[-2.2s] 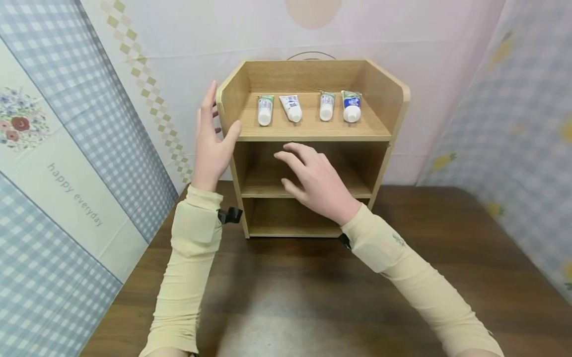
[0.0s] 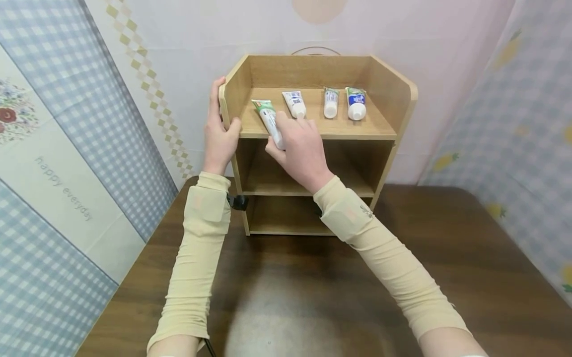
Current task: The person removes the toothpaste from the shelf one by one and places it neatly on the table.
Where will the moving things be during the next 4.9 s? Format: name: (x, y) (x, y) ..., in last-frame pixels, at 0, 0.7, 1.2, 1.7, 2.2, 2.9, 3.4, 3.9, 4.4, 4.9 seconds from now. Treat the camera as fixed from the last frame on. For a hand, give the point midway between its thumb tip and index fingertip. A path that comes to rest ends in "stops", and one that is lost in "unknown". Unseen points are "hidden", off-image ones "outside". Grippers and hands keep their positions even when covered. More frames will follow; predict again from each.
green and white toothpaste tube: (270, 123) (272, 139) (284, 161) (306, 190) (338, 200) (378, 204) (403, 211) (412, 211) (407, 217) (398, 221)
right hand: (279, 135) (288, 165) (312, 176) (328, 196) (364, 204) (407, 206) (431, 210) (434, 209) (421, 213) (407, 222)

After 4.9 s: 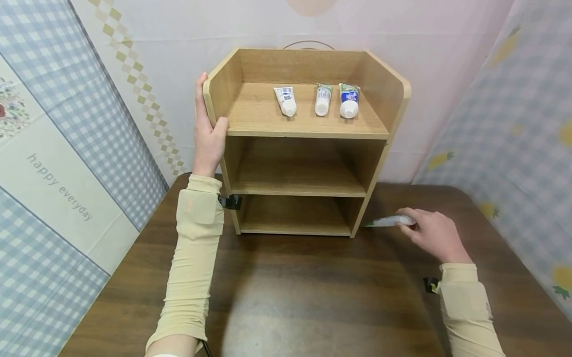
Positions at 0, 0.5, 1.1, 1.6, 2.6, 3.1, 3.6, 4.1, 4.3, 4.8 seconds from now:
green and white toothpaste tube: (390, 221) (382, 223) (379, 222) (376, 224) (374, 223) (374, 215) (374, 213) (374, 213) (372, 206) hidden
right hand: (399, 221) (390, 229) (385, 231) (380, 233) (381, 232) (378, 231) (379, 228) (375, 225) (362, 224) (323, 164)

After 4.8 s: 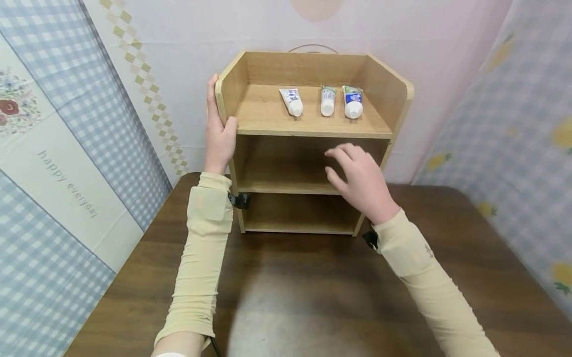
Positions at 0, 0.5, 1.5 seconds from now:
right hand: (329, 162) (296, 117) (299, 108)

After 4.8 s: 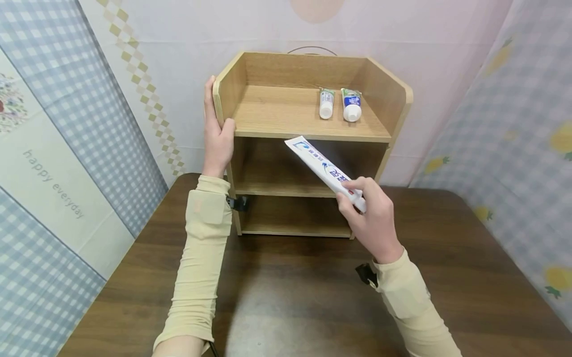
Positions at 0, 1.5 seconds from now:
white toothpaste tube with blue lettering: (325, 171) (395, 200)
right hand: (346, 190) (417, 216)

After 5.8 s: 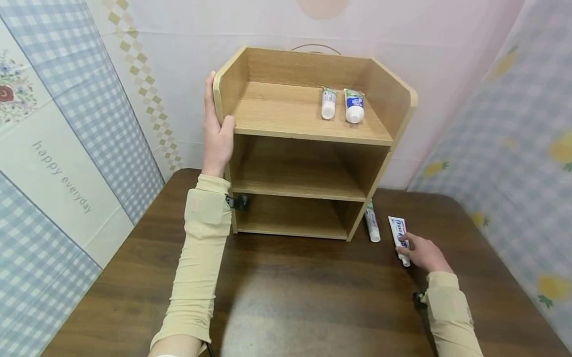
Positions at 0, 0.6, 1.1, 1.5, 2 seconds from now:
white toothpaste tube with blue lettering: (399, 238) (396, 228) (394, 226) (394, 234) hidden
right hand: (399, 245) (397, 235) (395, 234) (381, 206) (338, 137)

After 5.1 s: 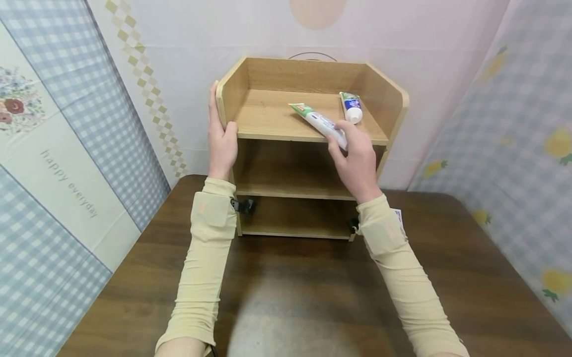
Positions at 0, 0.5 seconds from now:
right hand: (334, 133) (337, 150)

